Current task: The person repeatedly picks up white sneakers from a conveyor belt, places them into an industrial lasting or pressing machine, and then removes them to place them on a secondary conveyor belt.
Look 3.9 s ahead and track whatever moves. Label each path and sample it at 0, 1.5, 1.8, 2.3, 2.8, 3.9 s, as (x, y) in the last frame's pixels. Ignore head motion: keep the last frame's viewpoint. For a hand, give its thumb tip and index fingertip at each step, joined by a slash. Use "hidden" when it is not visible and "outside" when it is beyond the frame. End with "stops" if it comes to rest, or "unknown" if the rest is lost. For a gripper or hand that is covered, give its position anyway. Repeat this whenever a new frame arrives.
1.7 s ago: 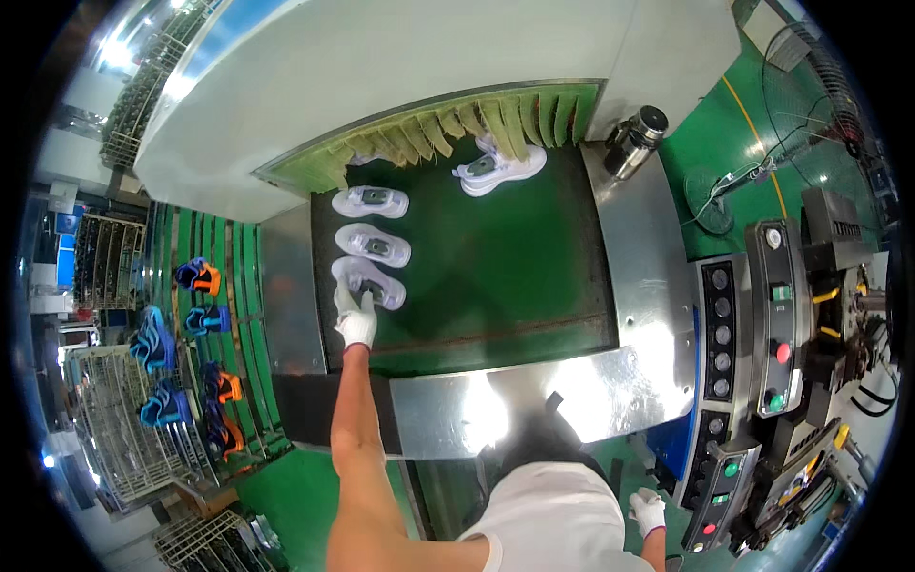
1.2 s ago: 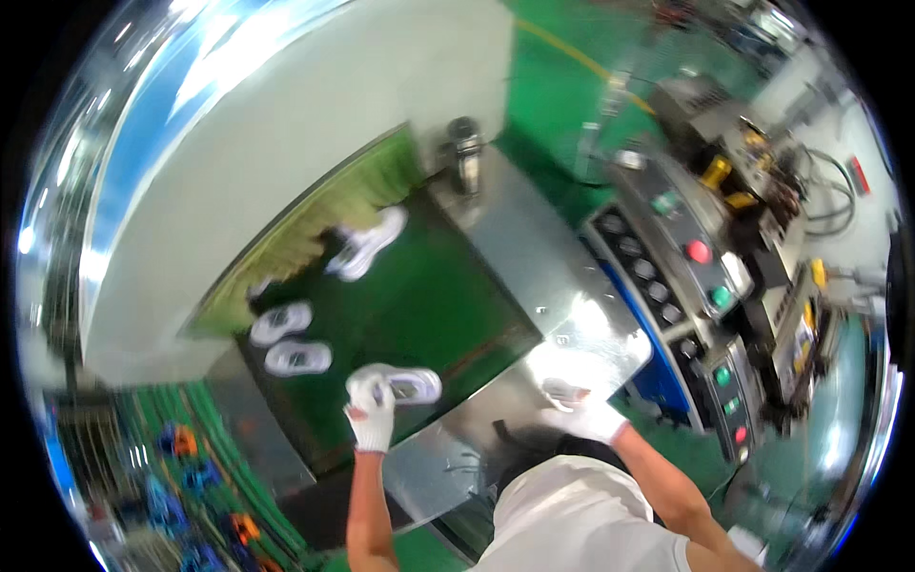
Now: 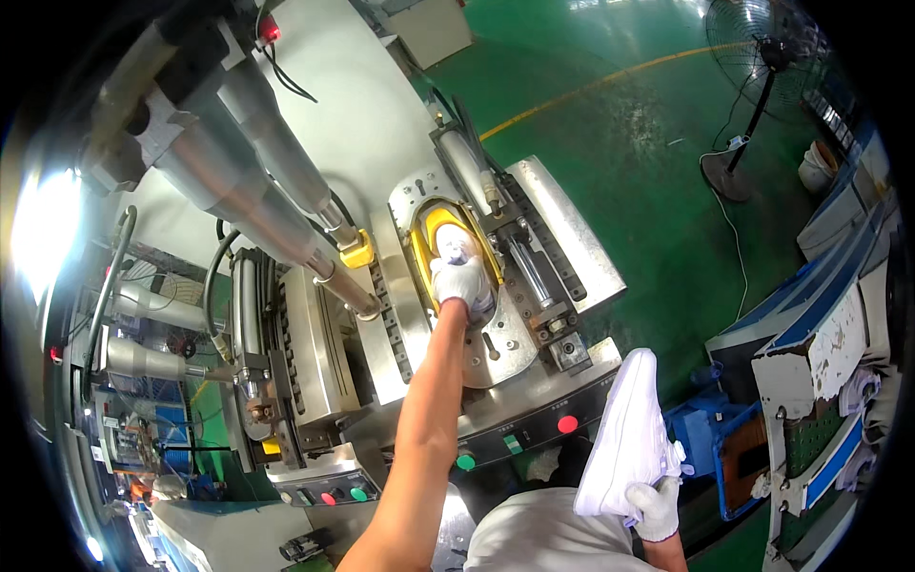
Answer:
white sneaker: (626, 436) (440, 245) stops
white sneaker: (460, 265) (420, 543) (430, 544) stops
white sneaker: outside outside outside outside (405, 565) (364, 426)
left hand: (476, 257)/(446, 263) (450, 538)/(427, 542) (462, 545)/(434, 540) outside outside (289, 373)/(272, 365)
right hand: (630, 488)/(648, 432) (454, 452)/(431, 418) (494, 460)/(462, 434) (606, 504)/(630, 473) (552, 521)/(570, 490) (368, 465)/(366, 432)

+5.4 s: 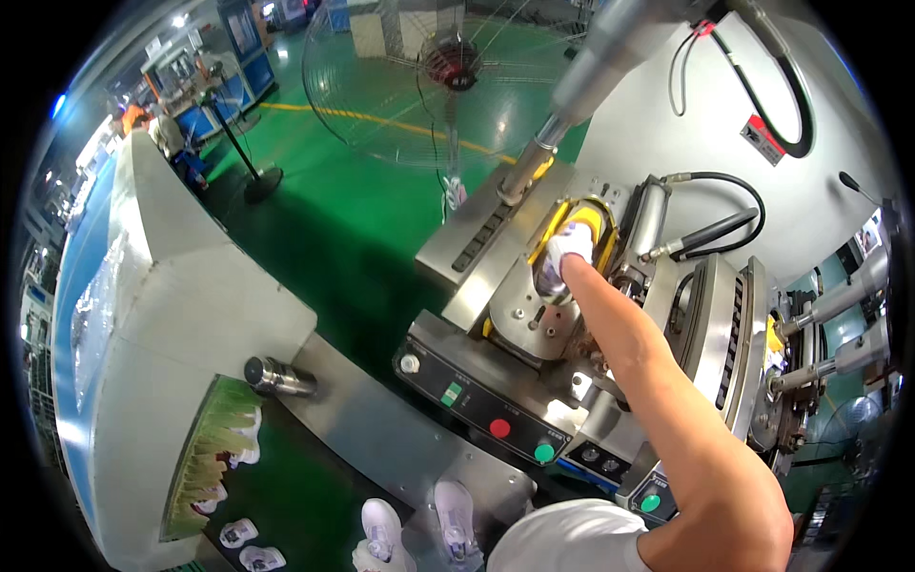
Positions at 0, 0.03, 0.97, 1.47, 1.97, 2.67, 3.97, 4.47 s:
white sneaker: (456, 523) (456, 523) (456, 523) (459, 512) outside hidden hidden hidden
white sneaker: (382, 533) (385, 535) (416, 530) (405, 536) (530, 561) hidden hidden hidden
white sneaker: (566, 255) (570, 255) (567, 224) stops
white sneaker: (262, 558) (262, 558) (262, 558) (262, 558) hidden hidden (271, 570) (312, 559)
left hand: (397, 542)/(379, 544) (399, 545)/(381, 546) (447, 533)/(415, 526) (429, 540)/(405, 528) (516, 560)/(515, 548) outside (287, 569)/outside (312, 556)/(307, 552)
right hand: (555, 235)/(558, 234) (555, 237)/(558, 236) (525, 436)/(531, 393) (455, 518)/(471, 496) outside/(571, 560) unknown

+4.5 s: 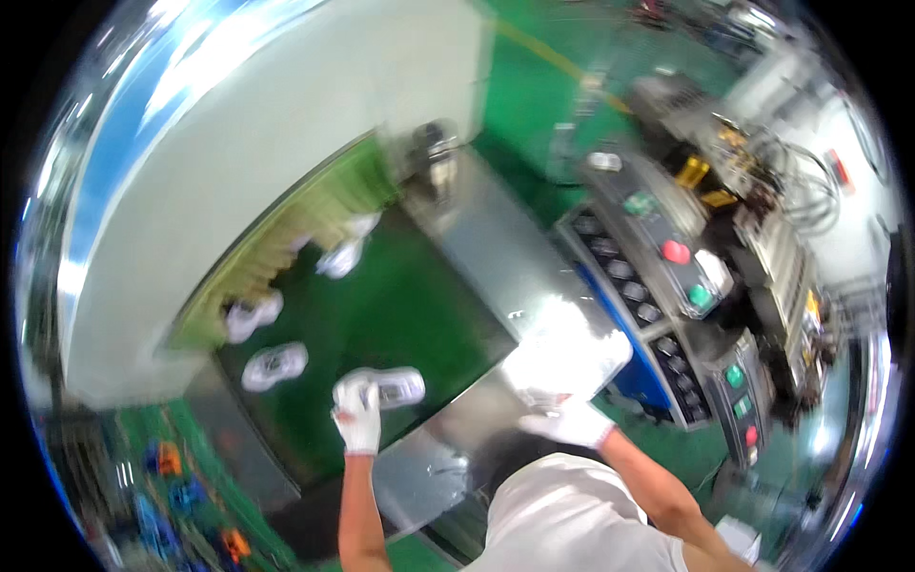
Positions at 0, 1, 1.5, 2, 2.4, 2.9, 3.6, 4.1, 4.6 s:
white sneaker: hidden (800, 343) (788, 325) (741, 376) (583, 360) (571, 362) (565, 366) stops
white sneaker: (380, 389) (775, 457) (781, 446) (785, 322) (780, 327) (799, 322) stops
white sneaker: (347, 246) (347, 246) (347, 246) (347, 246) (347, 246) (347, 246) (348, 248) (521, 358) (711, 324)
left hand: (374, 389)/(369, 384) (782, 335)/(776, 315) (779, 312)/(774, 303) (701, 391)/(699, 358) (560, 382)/(529, 362) (565, 397)/(536, 365) (360, 256)/(339, 247) (500, 371)/(486, 356) (650, 290)/(643, 257)
right hand: (531, 423)/(535, 396) (741, 476)/(734, 456) (751, 467)/(751, 462) (775, 315)/(778, 318) (769, 312)/(768, 315) (673, 383)/(702, 349) (664, 460)/(680, 444) (606, 393)/(599, 381) (723, 374)/(702, 326)

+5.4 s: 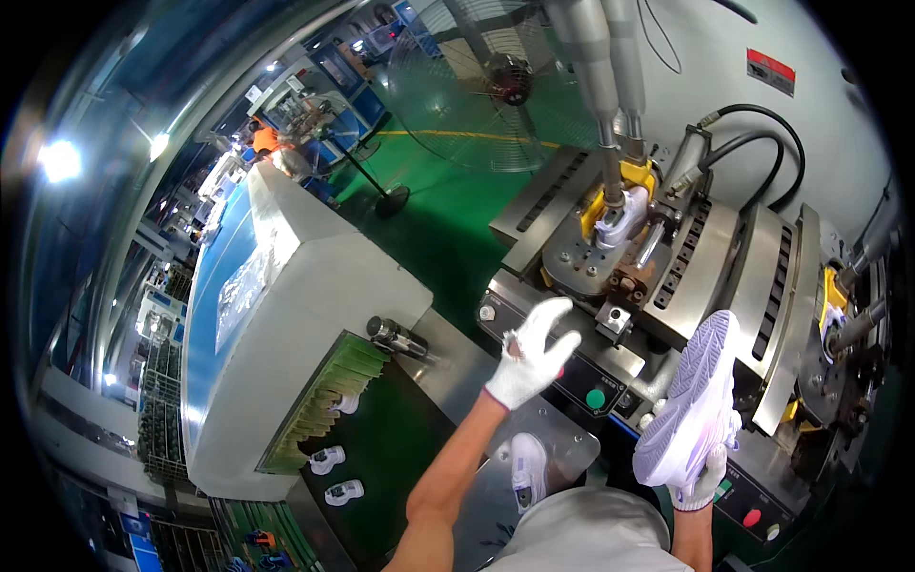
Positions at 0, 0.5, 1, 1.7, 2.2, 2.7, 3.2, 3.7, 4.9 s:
white sneaker: (528, 470) (528, 470) (528, 470) (528, 470) (528, 470) (528, 470) (548, 474) outside hidden
white sneaker: (622, 217) (632, 220) (608, 215) (461, 453) (484, 487) (490, 477) (484, 474) outside hidden
white sneaker: (691, 400) (710, 410) (691, 414) (639, 233) (620, 231) (604, 227) (604, 227) hidden hidden
left hand: (575, 336)/(569, 302) (615, 242)/(604, 213) (609, 211)/(584, 191) (473, 473)/(458, 468) (508, 495)/(483, 495) (504, 496)/(488, 490) (491, 497)/(484, 483) outside/(637, 563) (577, 516)/(574, 503)
right hand: (720, 448)/(693, 385) (705, 467)/(696, 409) (687, 461)/(701, 439) (633, 229)/(635, 232) (604, 222)/(615, 207) (565, 436)/(579, 392) (547, 492)/(568, 471) outside outside

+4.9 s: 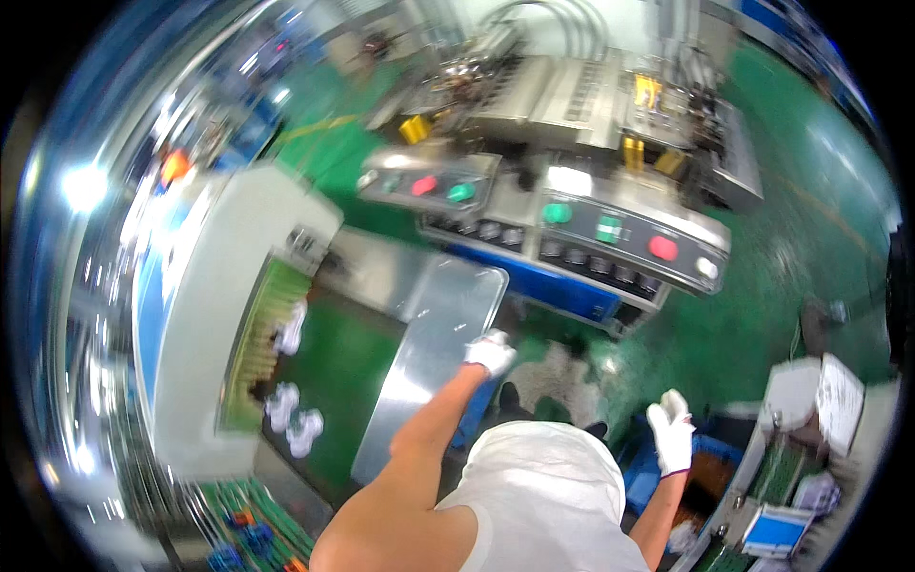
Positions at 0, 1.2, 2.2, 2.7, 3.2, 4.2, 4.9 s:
white sneaker: hidden hidden (650, 140) (645, 120) (449, 305) (446, 314) (446, 314)
white sneaker: (305, 432) (374, 350) (689, 328) (708, 201) (653, 131) hidden (653, 98)
white sneaker: (290, 329) (290, 329) (290, 329) (290, 329) (290, 329) (295, 327) (394, 370)
left hand: (510, 356)/(504, 349) (380, 356)/(376, 348) (657, 150)/(640, 140) (617, 128)/(618, 121) (426, 328)/(414, 316) (292, 320)/(283, 317) (378, 363)/(372, 359)
right hand: (657, 412)/(676, 395) (403, 367)/(396, 335) (688, 350)/(703, 341) (699, 239)/(728, 239) (647, 145)/(662, 151) (616, 300)/(621, 255) (481, 340)/(500, 324)

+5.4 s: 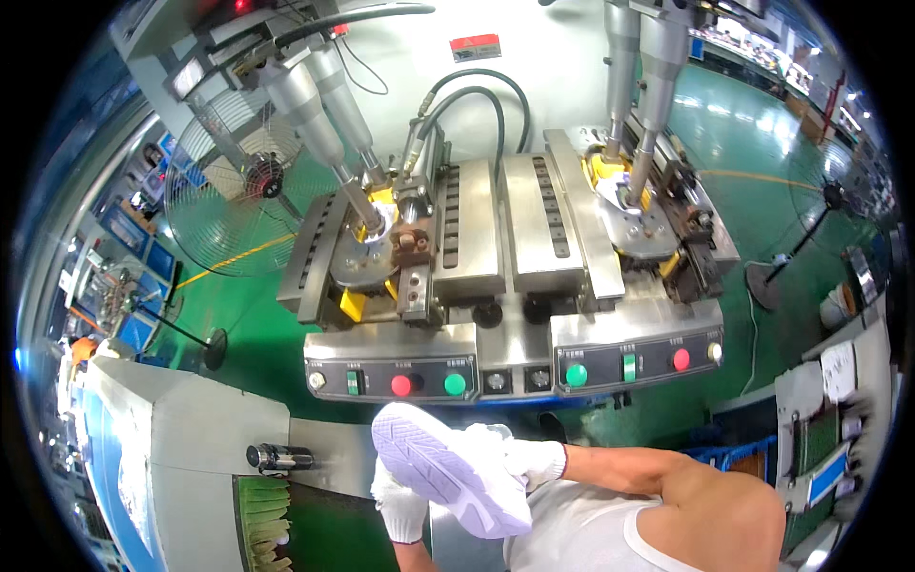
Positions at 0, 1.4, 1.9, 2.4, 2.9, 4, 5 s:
white sneaker: (463, 485) (463, 485) (463, 485) (463, 485) (463, 485) (471, 477) (806, 520)
white sneaker: (375, 222) (398, 236) (383, 241) (339, 428) (421, 499) (432, 512) (805, 459)
white sneaker: (450, 469) (542, 310) (545, 334) (374, 263) (421, 241) (393, 244) hidden
left hand: (416, 466)/(400, 448) (398, 266)/(380, 248) (383, 236)/(359, 226) (363, 454)/(333, 447) (458, 509)/(434, 520) (462, 519)/(447, 516) (775, 474)/(777, 444)
right hand: (495, 467)/(462, 461) (577, 351)/(542, 330) (574, 362)/(582, 336) (373, 250)/(375, 242) (404, 240)/(407, 236) (478, 483)/(485, 453) (786, 529)/(798, 528)

